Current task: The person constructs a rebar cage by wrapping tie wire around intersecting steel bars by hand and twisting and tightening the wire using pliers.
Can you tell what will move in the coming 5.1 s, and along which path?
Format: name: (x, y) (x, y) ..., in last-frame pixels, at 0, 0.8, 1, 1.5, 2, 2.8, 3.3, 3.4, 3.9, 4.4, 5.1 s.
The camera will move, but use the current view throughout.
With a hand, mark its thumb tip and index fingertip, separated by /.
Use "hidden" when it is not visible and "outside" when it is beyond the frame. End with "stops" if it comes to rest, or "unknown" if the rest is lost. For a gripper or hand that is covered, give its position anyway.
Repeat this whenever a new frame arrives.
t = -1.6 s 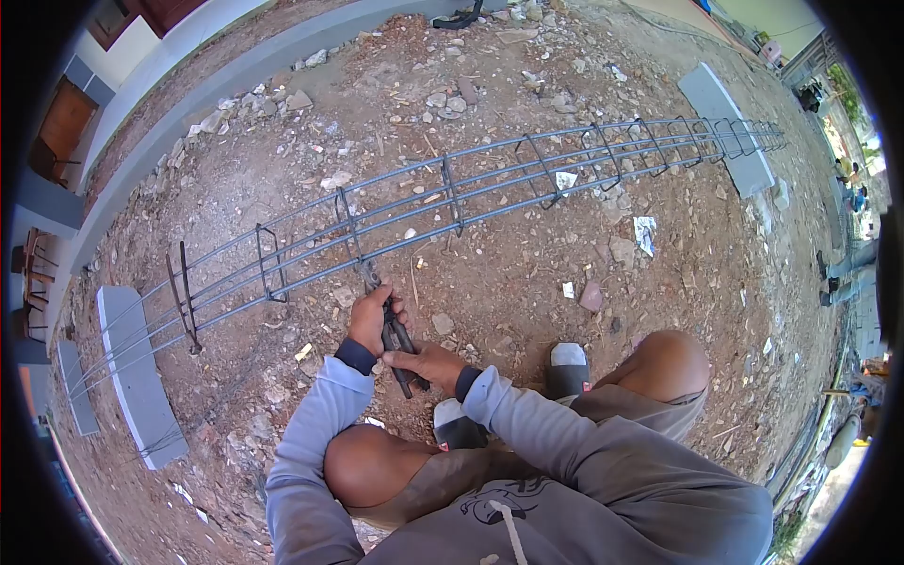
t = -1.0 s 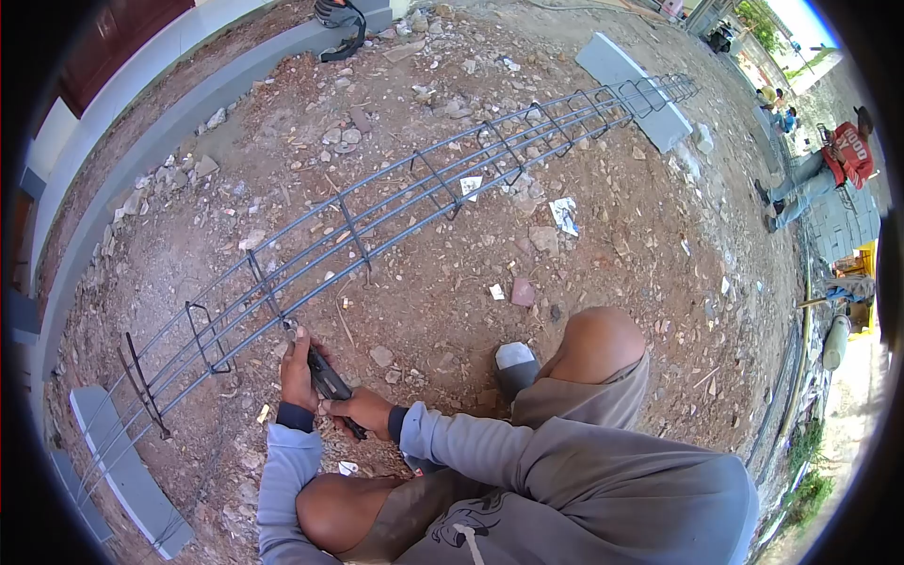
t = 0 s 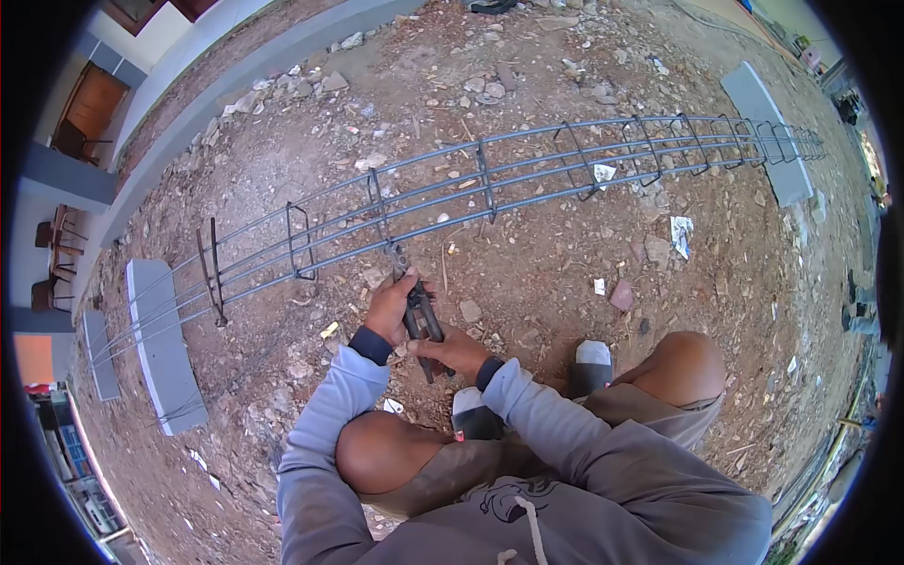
dark metal pliers: (421, 316) (426, 306) (427, 305) (421, 301) (414, 307) (497, 314) (761, 309) (837, 345) hidden hidden hidden
left hand: (412, 271)/(418, 277) (399, 281)/(398, 288) (394, 284)/(393, 291) (385, 284)/(381, 290) (383, 285)/(379, 291) (401, 280)/(396, 279) (404, 292)/(392, 290) (439, 165)/(421, 166) unknown
right hand: (410, 345)/(416, 343) (428, 344)/(416, 306) (430, 344)/(421, 298) (422, 338)/(424, 294) (399, 335)/(409, 349) (474, 339)/(479, 352) (711, 332)/(688, 362) (791, 379)/(758, 398) unknown

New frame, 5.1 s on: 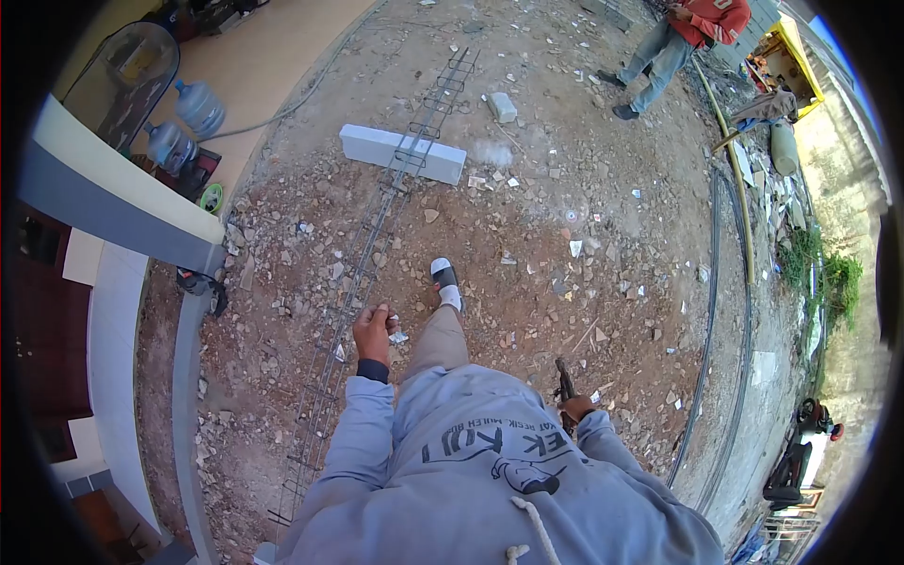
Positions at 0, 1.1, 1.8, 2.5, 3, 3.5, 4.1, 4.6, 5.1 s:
dark metal pliers: (566, 387) (547, 110) (503, 88) (501, 95) stops
left hand: (382, 306)/(386, 307) (431, 110)/(434, 115) (454, 102)/(455, 105) (453, 102)/(454, 103) (458, 93)/(458, 95) (457, 101)/(454, 106) (454, 91)/(455, 93) (457, 99)/(459, 102) (460, 110)/(460, 114)
right hand: (557, 407)/(565, 411) (544, 113)/(555, 124) (505, 95)/(512, 93) (460, 101)/(457, 103) (468, 96)/(467, 99) (468, 101)/(466, 102) (467, 87)/(466, 90) (473, 96)/(475, 101) (471, 105)/(470, 108)

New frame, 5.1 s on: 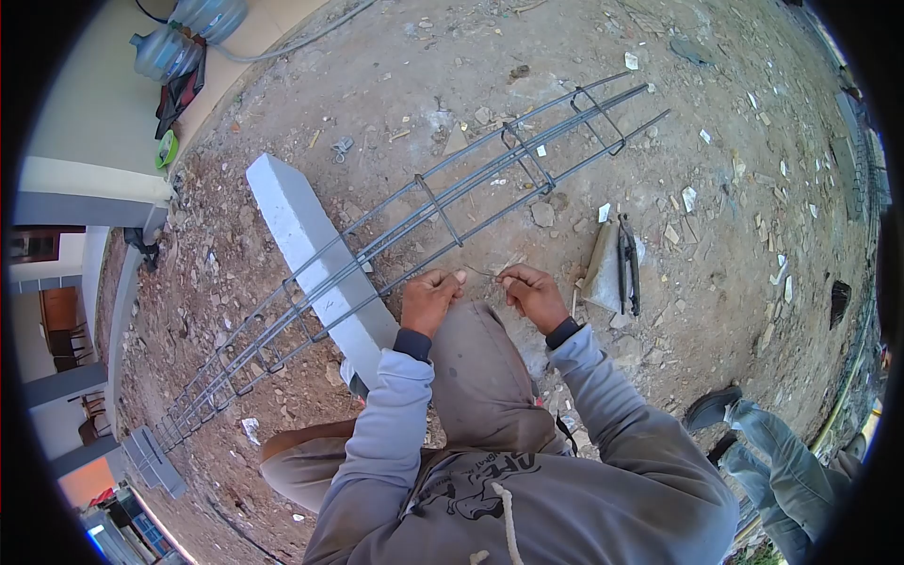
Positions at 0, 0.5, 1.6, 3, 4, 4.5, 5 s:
thin tie wire: (480, 273) (464, 241) (461, 242) stops
left hand: (463, 279)/(459, 286) (456, 251)/(449, 243) (455, 248)/(454, 228) (458, 256)/(445, 235) (451, 244)/(443, 231) (447, 237)/(444, 228) (450, 235)/(452, 234)
right hand: (505, 281)/(499, 281) (476, 236)/(468, 236) (465, 248)/(464, 246) stops

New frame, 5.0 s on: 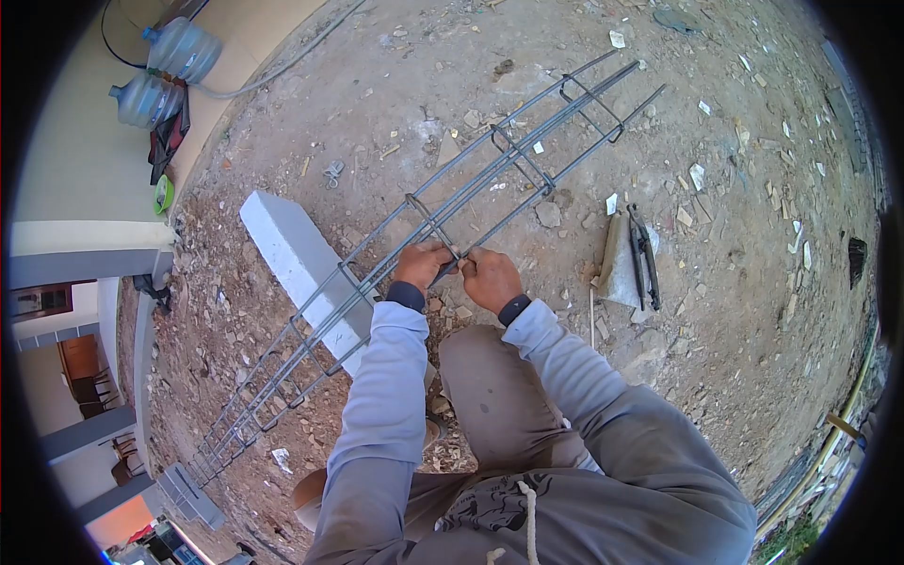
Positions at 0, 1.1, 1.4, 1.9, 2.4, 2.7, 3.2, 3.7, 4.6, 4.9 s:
dark metal pliers: (641, 256) (641, 256) (641, 256) (641, 256) (641, 256) (641, 256) (641, 256) (641, 256) (639, 245) (609, 248)
thin tie wire: (459, 261) (461, 261) (459, 264) (462, 263) (468, 276) (438, 264) (456, 258) (468, 271) (481, 288) (478, 282)
left hand: (452, 253)/(454, 251) (456, 263)/(450, 254) (455, 270)/(445, 247) (449, 281)/(443, 246) (455, 257)/(451, 269) (452, 259)/(449, 262) (450, 261)/(453, 269) (459, 258)/(453, 270) (460, 280)/(455, 281) (467, 279)/(466, 270)
right hand: (466, 263)/(473, 266) (465, 263)/(469, 266) (465, 263)/(469, 263) (469, 266)/(470, 268) (482, 300)/(482, 291) (456, 281)/(447, 269) (459, 245)/(467, 232) (476, 285)/(480, 280) (634, 273)/(651, 247) (612, 277)/(619, 272)

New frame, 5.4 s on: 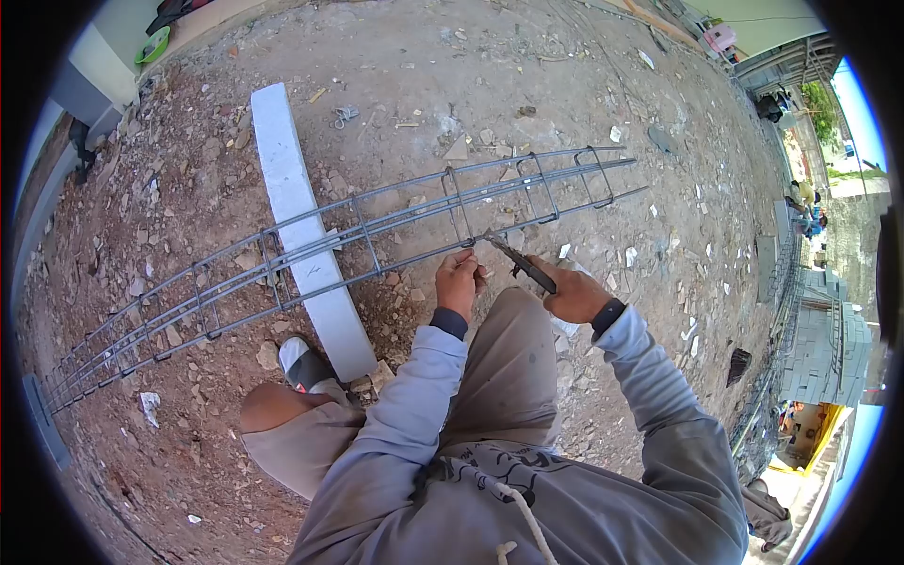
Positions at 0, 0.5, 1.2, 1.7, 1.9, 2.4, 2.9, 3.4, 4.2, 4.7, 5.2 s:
dark metal pliers: (530, 268) (526, 257) (517, 283) (507, 300) (515, 295) (510, 305) (519, 287) (512, 297) (526, 281) (518, 291) (505, 308)
left hand: (474, 258)/(475, 252) (472, 259)/(475, 253) (475, 256)/(476, 259) (492, 254)/(497, 253) (500, 251)/(501, 256) (494, 246)/(509, 253) (493, 242)/(504, 250) (494, 246)/(503, 260) (492, 237)/(506, 250) (495, 243)/(503, 261) (487, 251)/(501, 262)
right hand: (554, 297)/(535, 258) (547, 294)/(524, 254) (520, 302)/(525, 308) (505, 333)/(523, 310) (522, 335)/(544, 301) (521, 325)/(506, 336) (534, 330)/(550, 291) (515, 328)/(514, 331) (544, 313)/(557, 295) (527, 314)/(539, 312) (499, 336)/(499, 352)

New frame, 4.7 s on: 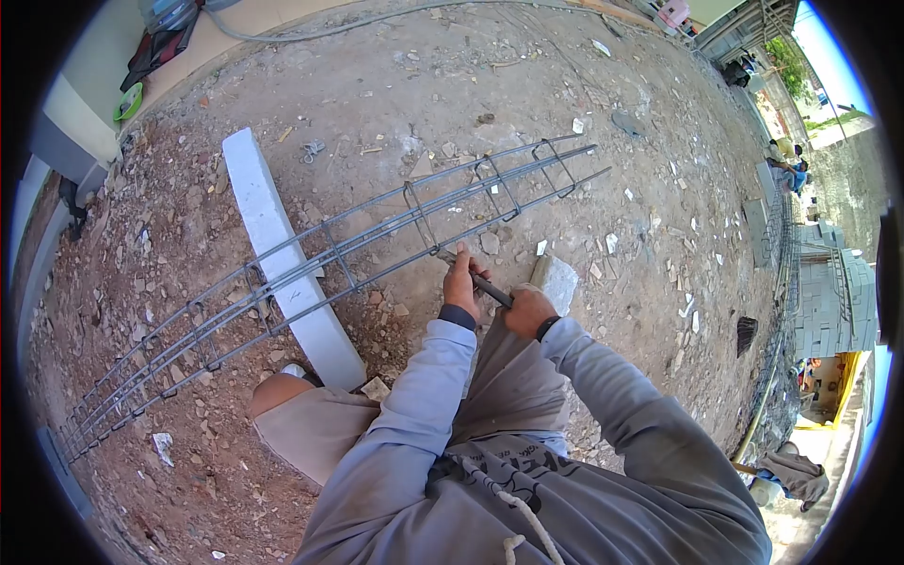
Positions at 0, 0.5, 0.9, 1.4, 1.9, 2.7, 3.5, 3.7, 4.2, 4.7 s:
dark metal pliers: (490, 290) (477, 307) (470, 290) (466, 294) (478, 308) (566, 275) (557, 298) stops
thin tie wire: hidden hidden hidden hidden hidden (437, 269) (396, 318) (392, 318) (372, 296) (362, 289)
left hand: (460, 247)/(471, 263) (451, 254)/(467, 264) (449, 242)/(462, 250) (441, 256)/(453, 255) (459, 272)/(465, 274) (434, 264)/(439, 264) (382, 308)/(386, 308) (379, 306)/(385, 308) (356, 286)/(345, 282) (354, 290)/(347, 285)
right hand: (502, 310)/(515, 308) (474, 334)/(477, 350) (482, 329)/(495, 303) (482, 329)/(487, 315) (482, 339)/(474, 338) (546, 285)/(562, 270) (407, 334)/(403, 338) (403, 336)/(399, 340) (387, 300)/(380, 303) (368, 289)/(362, 288)

